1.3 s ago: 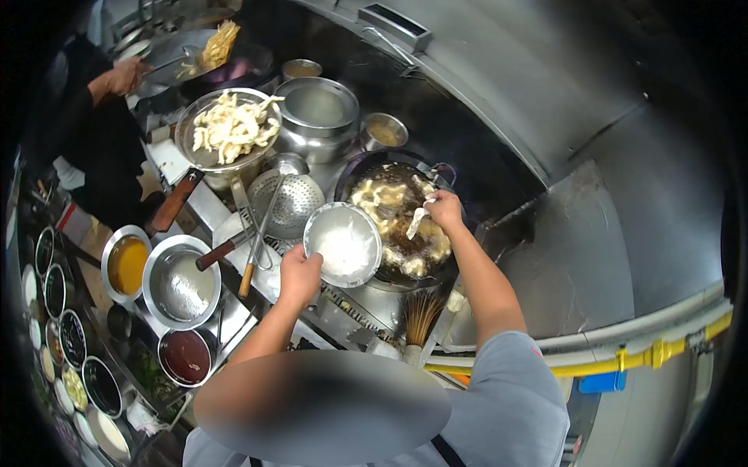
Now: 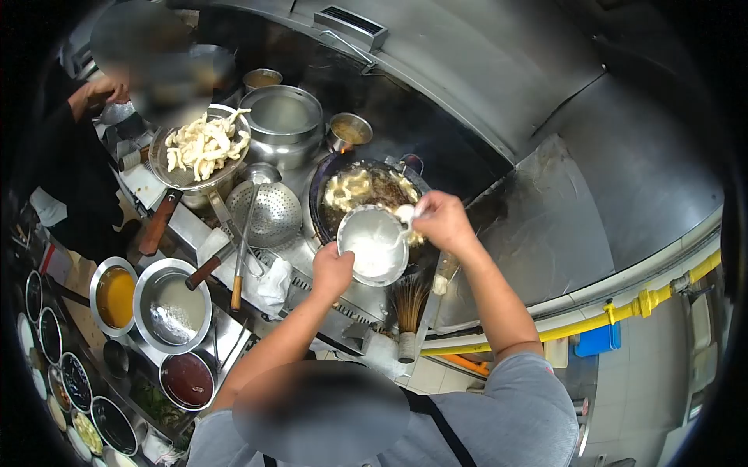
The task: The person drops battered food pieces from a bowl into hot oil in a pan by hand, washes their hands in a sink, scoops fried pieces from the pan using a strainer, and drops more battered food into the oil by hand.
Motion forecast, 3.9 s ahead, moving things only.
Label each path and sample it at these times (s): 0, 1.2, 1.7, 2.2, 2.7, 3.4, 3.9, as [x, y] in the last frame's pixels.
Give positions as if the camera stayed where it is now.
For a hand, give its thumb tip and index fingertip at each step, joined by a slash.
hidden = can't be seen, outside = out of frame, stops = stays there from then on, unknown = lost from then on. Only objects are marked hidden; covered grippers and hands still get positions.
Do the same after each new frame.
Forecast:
metal bowl of white batter: [373, 245] [372, 256] [330, 255] [339, 263] [348, 261] [348, 290] [347, 302]
battered food piece: hidden [362, 264] [384, 214] hidden hidden hidden hidden
battered food piece: hidden hidden hidden hidden hidden [350, 294] [400, 235]
left hand: [348, 256]/[354, 249] [346, 269]/[353, 262] [311, 269]/[315, 264] [314, 277]/[319, 273] [325, 271]/[329, 266] [323, 304]/[329, 303] [324, 318]/[327, 313]
right hand: [417, 222]/[416, 214] [372, 272]/[369, 260] [394, 218]/[390, 210] [367, 235]/[363, 225] [404, 220]/[404, 213] [361, 298]/[356, 279] [400, 247]/[402, 237]

